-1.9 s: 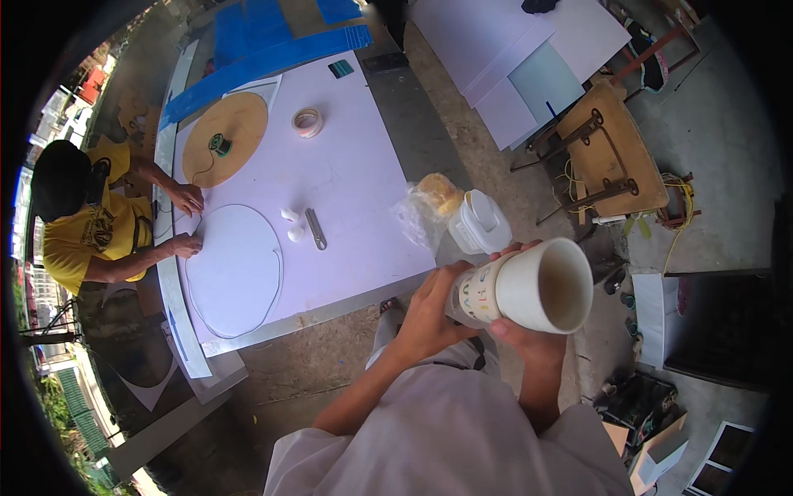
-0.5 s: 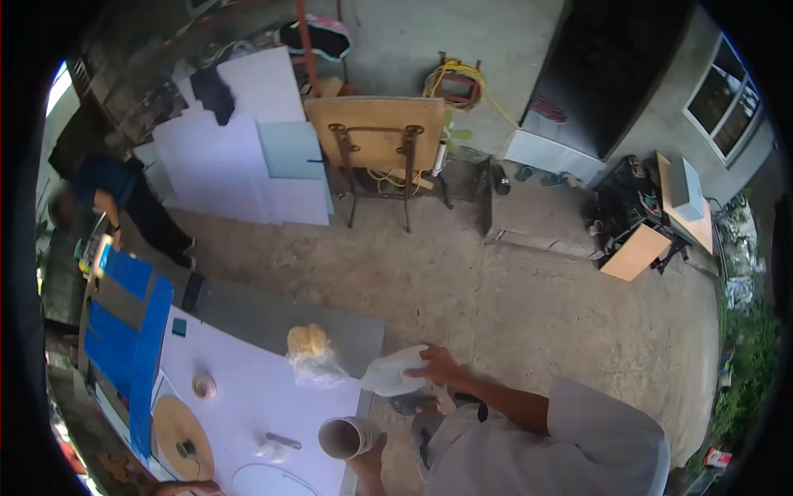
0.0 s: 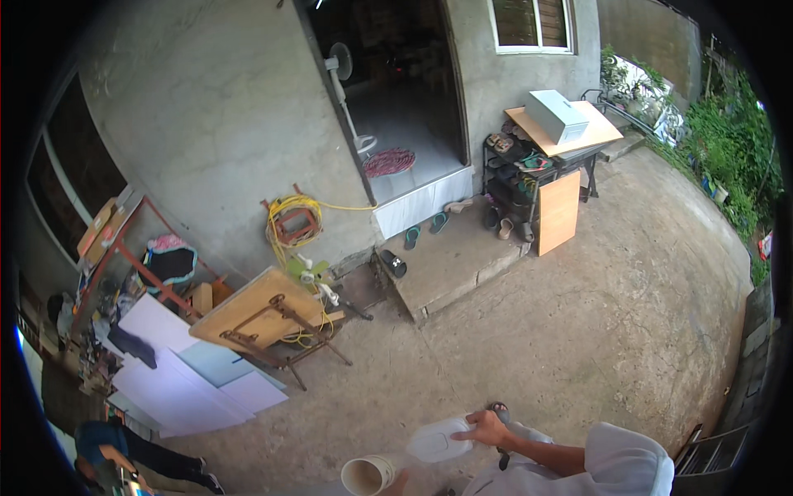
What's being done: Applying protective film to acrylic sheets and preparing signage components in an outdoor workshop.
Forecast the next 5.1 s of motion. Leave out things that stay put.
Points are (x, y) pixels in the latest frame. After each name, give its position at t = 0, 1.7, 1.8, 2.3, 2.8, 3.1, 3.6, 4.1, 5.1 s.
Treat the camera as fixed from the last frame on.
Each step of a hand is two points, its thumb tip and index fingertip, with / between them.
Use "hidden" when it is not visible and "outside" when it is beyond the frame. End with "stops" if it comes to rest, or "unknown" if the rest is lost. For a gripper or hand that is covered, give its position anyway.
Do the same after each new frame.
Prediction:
white cup with drink: (369, 476) (426, 156) (429, 158) (431, 153) (444, 150) (442, 150) (442, 150) hidden hidden
white lidded plastic container: (440, 440) (457, 143) (453, 146) (447, 152) (457, 153) (456, 151) (456, 151) hidden hidden
left hand: (398, 473)/(380, 466) (440, 175)/(431, 172) (441, 176)/(432, 173) (439, 168)/(434, 165) (451, 165)/(443, 162) (449, 178)/(436, 175) (483, 231)/(477, 234) (393, 275)/(386, 280) outside
right hand: (454, 435)/(478, 431) (481, 152)/(478, 156) (478, 154)/(473, 159) (467, 164)/(466, 168) (478, 167)/(477, 172) (486, 162)/(484, 168) (457, 198)/(462, 201) (453, 263)/(449, 261) (301, 437)/(302, 432)

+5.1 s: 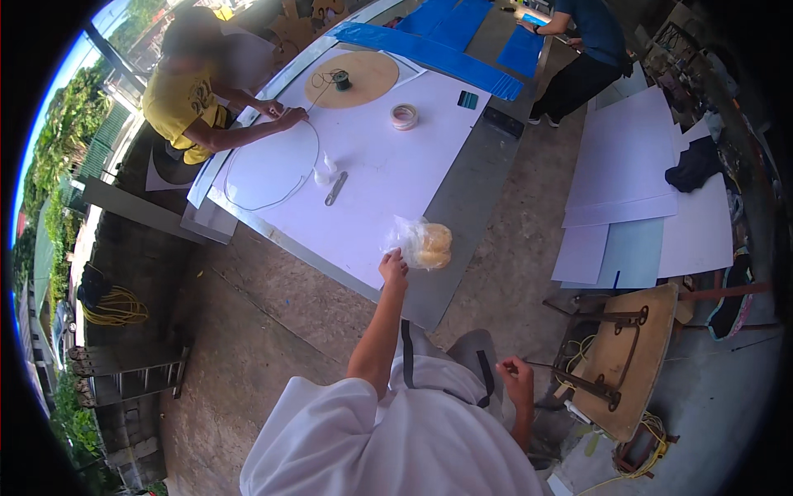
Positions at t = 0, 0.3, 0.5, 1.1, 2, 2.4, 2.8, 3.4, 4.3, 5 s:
clear plastic bag of bread: (420, 243) (437, 221) (456, 233) (447, 241) (432, 260) (443, 243) (453, 233) (437, 221) (431, 251) (440, 263)
left hand: (397, 245)/(397, 249) (441, 230)/(441, 235) (471, 256)/(465, 254) (468, 238)/(458, 235) (438, 242)/(443, 249) (461, 245)/(454, 241) (459, 230)/(464, 220) (460, 215)/(468, 195) (438, 224)/(445, 220) (441, 269)/(441, 257)
right hand: (499, 363)/(503, 364) (450, 285)/(480, 249) (427, 243)/(446, 216) (448, 248)/(448, 247) (436, 266)/(436, 264) (440, 260)/(442, 258) (448, 256)/(448, 237) (442, 238)/(439, 217) (451, 250)/(447, 249) (456, 260)/(448, 261)

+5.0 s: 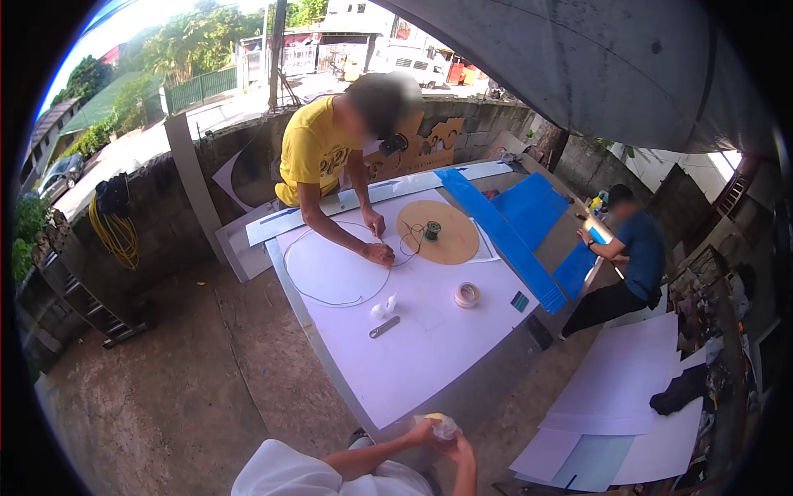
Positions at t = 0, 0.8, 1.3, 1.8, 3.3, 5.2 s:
clear plastic bag of bread: (439, 429) (455, 410) (434, 439) (446, 492) hidden hidden
left hand: (440, 435)/(444, 426) (453, 427)/(455, 419) (438, 434)/(443, 428) (452, 490)/(463, 487) unknown
right hand: (452, 432)/(445, 430) (454, 428)/(456, 422) (464, 431)/(452, 425) outside/(459, 490) unknown

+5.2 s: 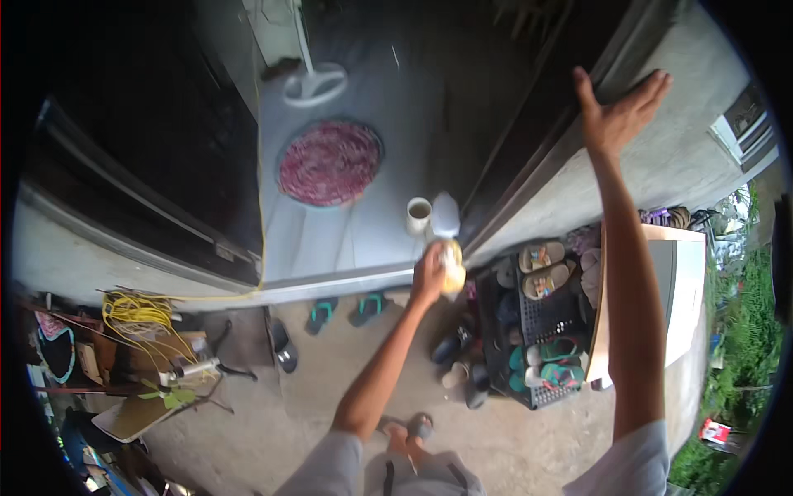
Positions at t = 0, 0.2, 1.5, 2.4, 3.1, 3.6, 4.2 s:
clear plastic bag of bread: (449, 267) (451, 219) hidden hidden hidden hidden hidden
left hand: (446, 263)/(445, 247) (450, 213)/(451, 201) outside outside outside outside outside
right hand: (568, 70)/(660, 72) (562, 77)/(654, 75) (430, 187)/(437, 169) outside outside outside outside

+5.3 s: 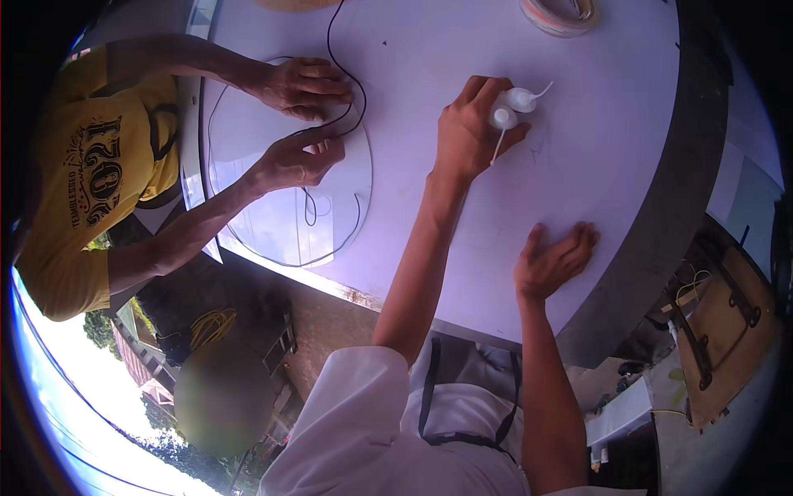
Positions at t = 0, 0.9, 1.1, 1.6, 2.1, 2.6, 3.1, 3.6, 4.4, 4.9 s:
pair of small white glue bottles: (512, 109) (568, 112) (568, 113) (564, 127) (564, 127) (564, 127) (564, 127) hidden hidden hidden
left hand: (524, 128)/(510, 90) (566, 144)/(553, 79) (561, 146)/(549, 77) (555, 156)/(542, 74) (554, 166)/(536, 87) (540, 185)/(510, 116) (438, 242)/(423, 233) (398, 253)/(387, 250) (394, 251)/(384, 249) (365, 243)/(350, 233)

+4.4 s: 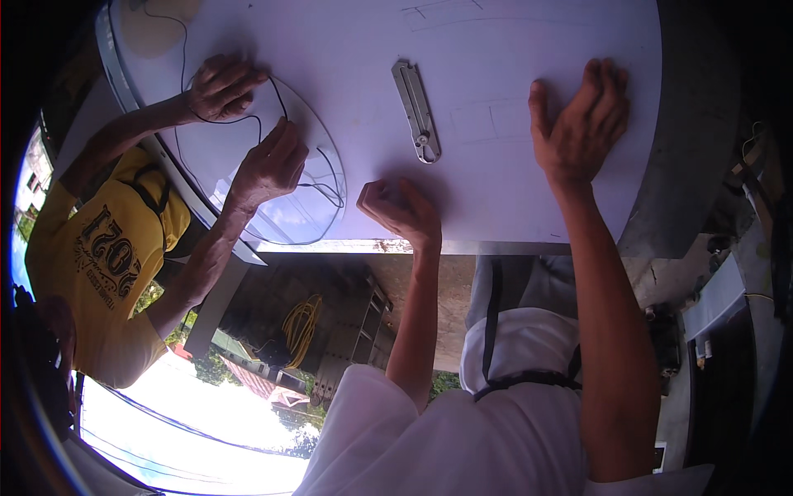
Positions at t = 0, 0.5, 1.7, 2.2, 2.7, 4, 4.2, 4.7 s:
left hand: (399, 178)/(386, 180) (359, 184)/(337, 181) (334, 147)/(328, 144) (333, 143)/(323, 138) (325, 148)/(314, 141) (327, 150)/(316, 144) (324, 153)/(314, 146) (332, 158)/(323, 151)

